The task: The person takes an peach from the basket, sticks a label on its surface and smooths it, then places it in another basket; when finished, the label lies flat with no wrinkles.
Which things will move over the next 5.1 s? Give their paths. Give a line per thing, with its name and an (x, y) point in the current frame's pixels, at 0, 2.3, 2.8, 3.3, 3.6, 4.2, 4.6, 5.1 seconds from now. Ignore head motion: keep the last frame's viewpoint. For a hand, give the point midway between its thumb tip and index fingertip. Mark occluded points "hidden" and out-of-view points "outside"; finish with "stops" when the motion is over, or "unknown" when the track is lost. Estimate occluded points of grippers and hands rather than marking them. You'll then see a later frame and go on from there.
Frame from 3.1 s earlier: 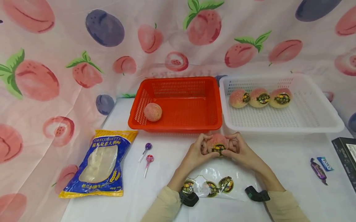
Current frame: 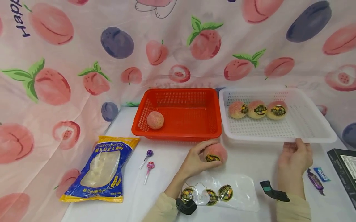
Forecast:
pink and yellow peach: (215, 154) (280, 128) stops
left hand: (220, 151) (286, 123) (284, 121) (262, 116) (244, 118) (204, 136) (178, 138) (176, 135)

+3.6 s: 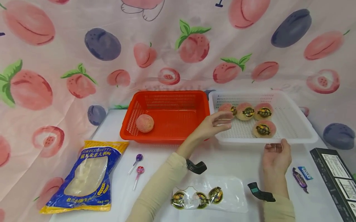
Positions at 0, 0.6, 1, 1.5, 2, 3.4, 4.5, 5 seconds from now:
left hand: (232, 121) (194, 139) (167, 142) stops
right hand: (284, 137) (295, 142) (297, 139) (247, 116) (197, 109) (155, 108) (145, 117) (145, 120)

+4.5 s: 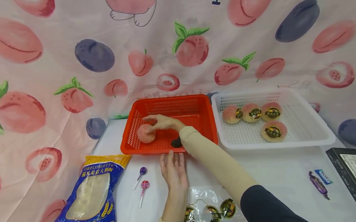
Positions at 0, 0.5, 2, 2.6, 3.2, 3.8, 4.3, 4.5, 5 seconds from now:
pink and yellow peach: (146, 133) (147, 134) (203, 141) (218, 169) (216, 168) (214, 166) (214, 166) (214, 166) (212, 163)
black and gold label: (228, 208) (228, 208) (228, 208) (228, 208) (228, 208) (228, 208) (229, 207) (232, 192) (220, 169)
left hand: (170, 150) (170, 149) (169, 150) (169, 150) (185, 158) (204, 184) (205, 186) (207, 183) (213, 162)
right hand: (145, 126) (146, 129) (206, 136) (222, 165) (221, 164) (236, 172) (229, 206) (231, 194) (220, 173)

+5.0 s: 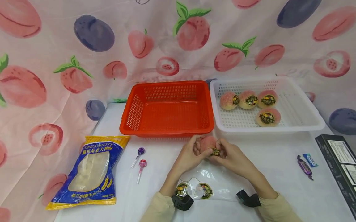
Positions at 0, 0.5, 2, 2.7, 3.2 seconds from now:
right hand: (215, 155) (216, 146) (217, 143) (216, 148) unknown

